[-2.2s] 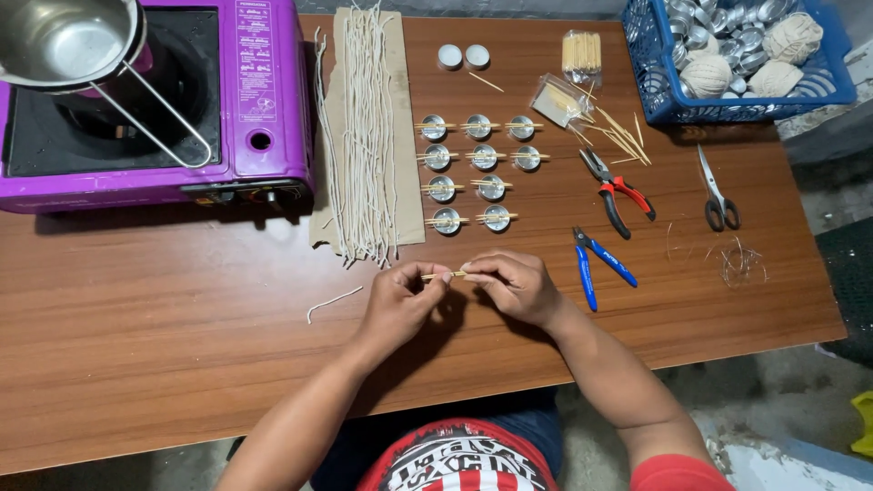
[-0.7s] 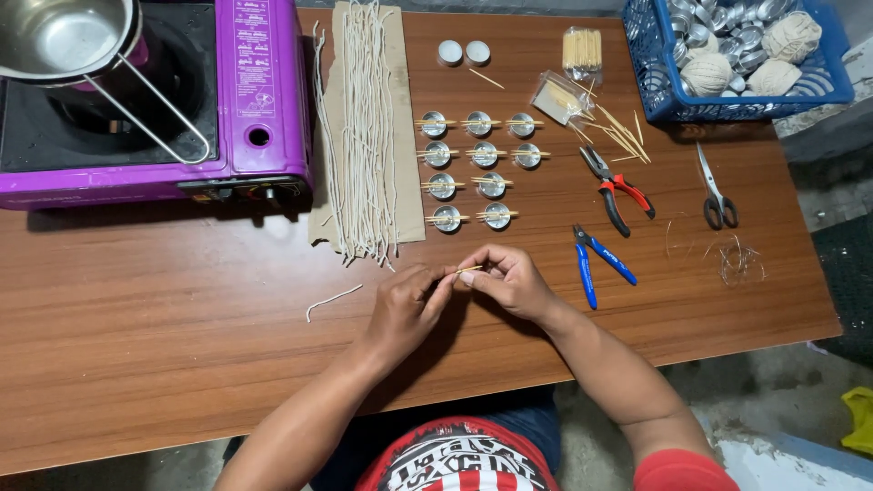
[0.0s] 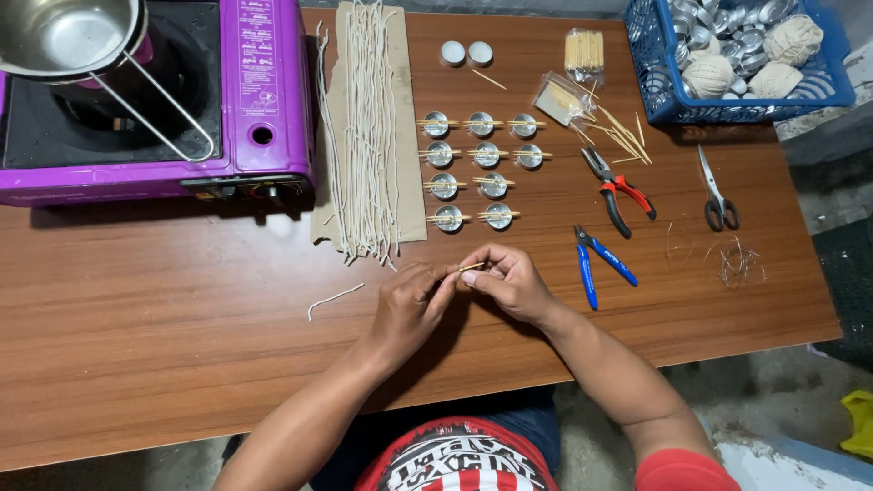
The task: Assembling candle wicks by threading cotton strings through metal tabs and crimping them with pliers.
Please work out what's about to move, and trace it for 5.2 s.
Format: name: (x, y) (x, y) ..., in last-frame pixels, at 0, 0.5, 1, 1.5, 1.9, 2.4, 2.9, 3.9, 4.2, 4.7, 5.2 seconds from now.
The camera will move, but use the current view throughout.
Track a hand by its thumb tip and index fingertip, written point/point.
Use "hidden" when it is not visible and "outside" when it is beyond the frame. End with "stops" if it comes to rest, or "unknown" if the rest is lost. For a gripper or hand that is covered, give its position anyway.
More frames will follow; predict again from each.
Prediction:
red and black needle-nose pliers: (614, 183) (614, 183) (614, 183) (614, 183) (614, 183) (614, 183) (614, 185) (540, 301) (497, 300) (487, 304) (485, 305)
right hand: (464, 277)/(459, 265) (462, 275)/(458, 264) (461, 275)/(455, 262) (459, 279)/(455, 268) (458, 280)/(453, 268) (501, 264)/(496, 251) (592, 206)/(622, 204) (532, 322)/(530, 324) (494, 330)/(510, 328) (484, 322)/(504, 328) (474, 311)/(494, 323)

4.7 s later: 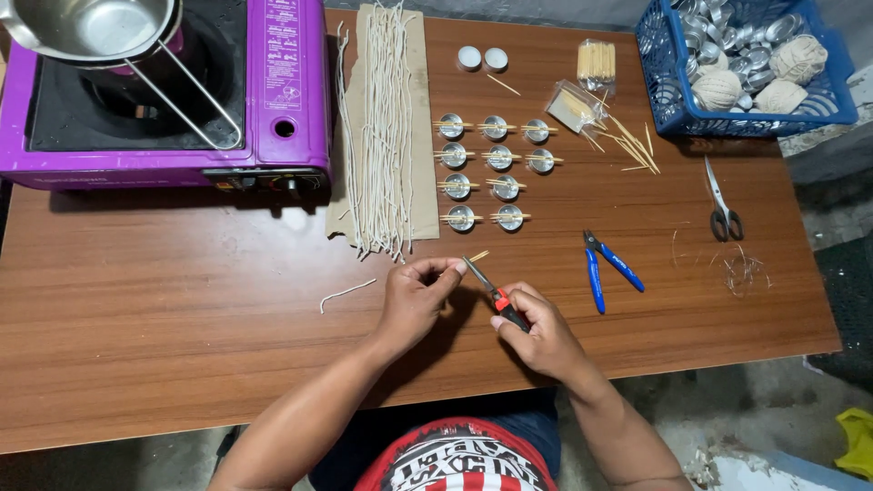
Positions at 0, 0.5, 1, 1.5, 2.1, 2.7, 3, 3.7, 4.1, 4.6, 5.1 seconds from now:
wooden toothpick pair wick holder: (467, 263) (467, 264) (469, 266) (469, 266) (471, 269) (479, 302) (479, 311) (481, 315) (483, 318) (482, 317) (482, 284)
red and black needle-nose pliers: (501, 300) (500, 300) (504, 300) (503, 299) (508, 296) (521, 306) (520, 311) (519, 315) (520, 316) (520, 316) (514, 308)
left hand: (466, 270)/(465, 264) (467, 271)/(466, 264) (469, 276)/(468, 265) (470, 276)/(470, 268) (468, 279)/(470, 271) (473, 307)/(478, 301) (474, 315)/(479, 309) (476, 320)/(481, 311) (477, 322)/(483, 313) (477, 321)/(483, 313) (481, 289)/(481, 279)
right hand: (494, 320)/(514, 326) (485, 308)/(505, 320) (487, 319)/(516, 323) (488, 322)/(515, 323) (495, 316)/(516, 318) (524, 317)/(527, 318) (523, 318)/(529, 322) (516, 317)/(529, 326) (516, 317)/(526, 324) (518, 316)/(526, 324) (513, 324)/(518, 329)

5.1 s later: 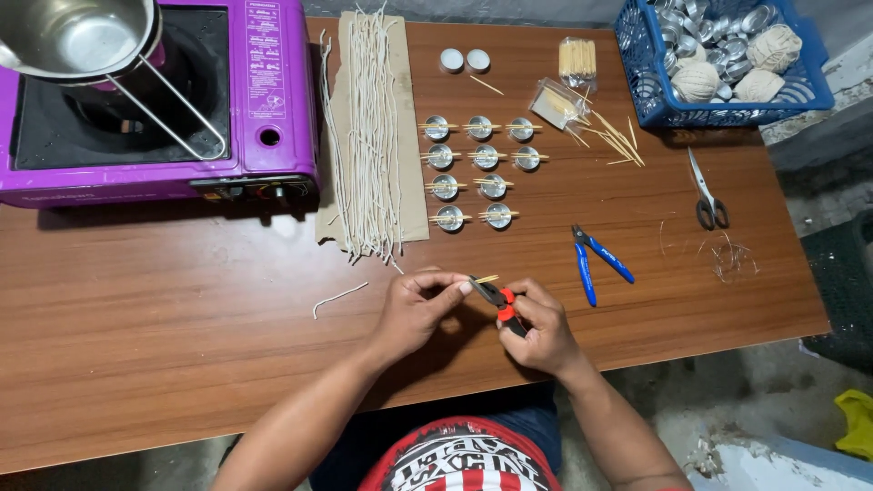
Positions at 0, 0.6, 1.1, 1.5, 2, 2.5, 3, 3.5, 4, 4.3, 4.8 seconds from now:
wooden toothpick pair wick holder: (473, 282) (467, 273) (465, 270) (466, 269) (473, 294) (474, 297) (474, 296) (448, 250) (456, 245) (476, 260) (462, 264)
red and black needle-nose pliers: (505, 304) (497, 301) (493, 300) (494, 301) (512, 299) (509, 302) (508, 300) (621, 196) stops
left hand: (472, 287)/(472, 278) (462, 279)/(461, 270) (461, 275)/(461, 268) (462, 277)/(464, 270) (469, 298)/(474, 292) (467, 305)/(471, 299) (470, 302)/(473, 297) (444, 260)/(444, 250) (442, 257)/(441, 233) (453, 266)/(455, 257) (403, 259)/(407, 248)
right hand: (506, 321)/(512, 325) (501, 317)/(513, 324) (488, 321)/(507, 327) (492, 320)/(505, 324) (515, 312)/(523, 311) (517, 312)/(520, 311) (507, 315)/(516, 313) (605, 216)/(627, 219) (607, 220)/(627, 217) (513, 247)/(503, 241) (467, 269)/(459, 261)

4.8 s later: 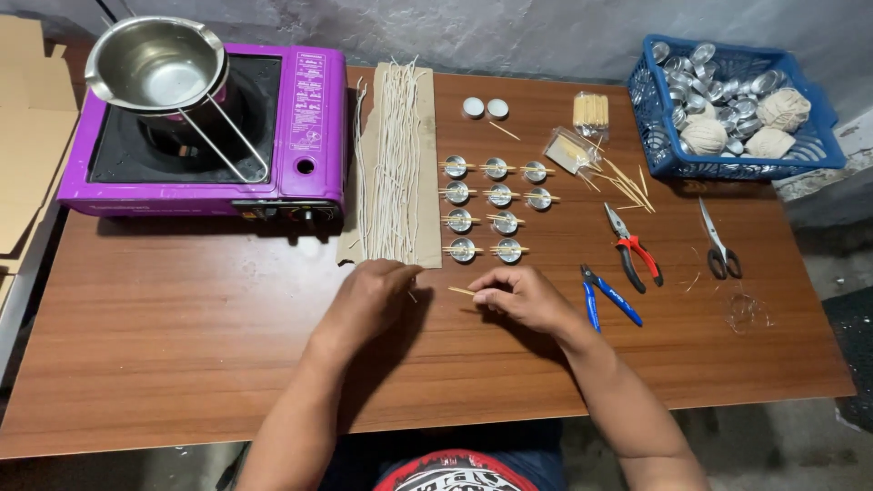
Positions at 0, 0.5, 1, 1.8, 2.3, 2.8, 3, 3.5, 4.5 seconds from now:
wooden toothpick pair wick holder: (471, 293) (477, 296) (477, 299) (475, 304) (475, 310) stops
short white wick piece: hidden hidden (414, 295) (449, 297) (455, 305) (456, 308) (457, 311) stops
left hand: (414, 284)/(419, 274) (409, 295)/(409, 296) (410, 291)/(402, 290) (440, 293)/(432, 280) (447, 300)/(439, 294) (448, 303)/(442, 299) (450, 307)/(444, 302) (453, 312)/(446, 308) (454, 314)/(442, 308)
right hand: (475, 299)/(468, 291) (479, 303)/(476, 297) (479, 304)/(476, 300) (472, 306)/(468, 302) (467, 313)/(463, 308) (470, 315)/(466, 310) (467, 316)/(465, 313) (472, 322)/(472, 321) (475, 321)/(476, 319)

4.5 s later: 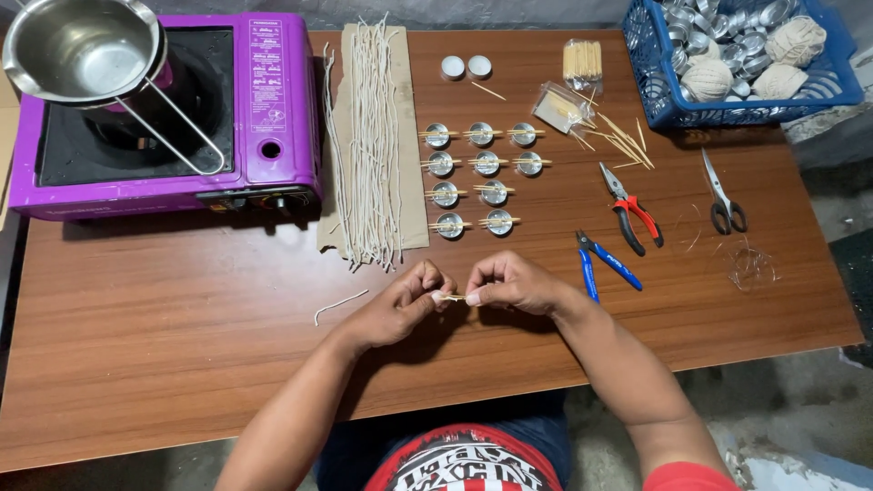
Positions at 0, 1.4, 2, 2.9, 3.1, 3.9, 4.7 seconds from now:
wooden toothpick pair wick holder: (462, 297) (454, 277) (453, 281) (453, 283) (453, 282) (449, 272) (452, 280)
short white wick piece: (449, 297) (446, 280) stops
left hand: (442, 297)/(429, 292) (441, 286)/(439, 277) (441, 290)/(436, 283) (446, 288)/(442, 284) (445, 288)/(441, 282) (439, 280)/(436, 275) (444, 285)/(439, 282)
right hand: (465, 302)/(466, 300) (466, 278)/(467, 278) (465, 283)/(462, 281) (463, 282)/(462, 284) (462, 282)/(460, 282) (461, 282)/(458, 267) (459, 279)/(455, 279)

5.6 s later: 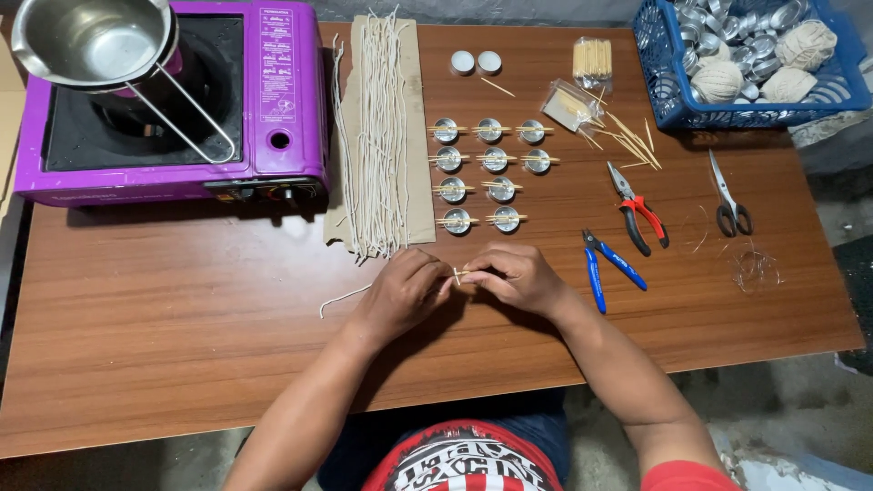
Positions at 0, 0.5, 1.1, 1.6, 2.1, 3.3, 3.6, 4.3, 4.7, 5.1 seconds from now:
wooden toothpick pair wick holder: (460, 274) (458, 273) (456, 276) (450, 267) (444, 248) stops
short white wick piece: (456, 276) (456, 275) (453, 280) (448, 269) (442, 252) stops
empty aluminium tealight cup: hidden hidden hidden hidden hidden (691, 71) (650, 117) (552, 198) (546, 193) (545, 194)
left hand: (452, 279)/(447, 273) (452, 278)/(447, 273) (446, 284)/(448, 279) (440, 275)/(438, 265) (436, 265)/(434, 249) (437, 264)/(431, 250) (432, 260)/(432, 254) (431, 264)/(434, 257) stops
right hand: (462, 274)/(465, 271) (462, 274)/(464, 270) (472, 275)/(472, 274) (672, 134)/(661, 124) (732, 53)/(727, 48) (675, 87)/(709, 45) (634, 134)/(644, 96) (552, 218)/(554, 178) stops

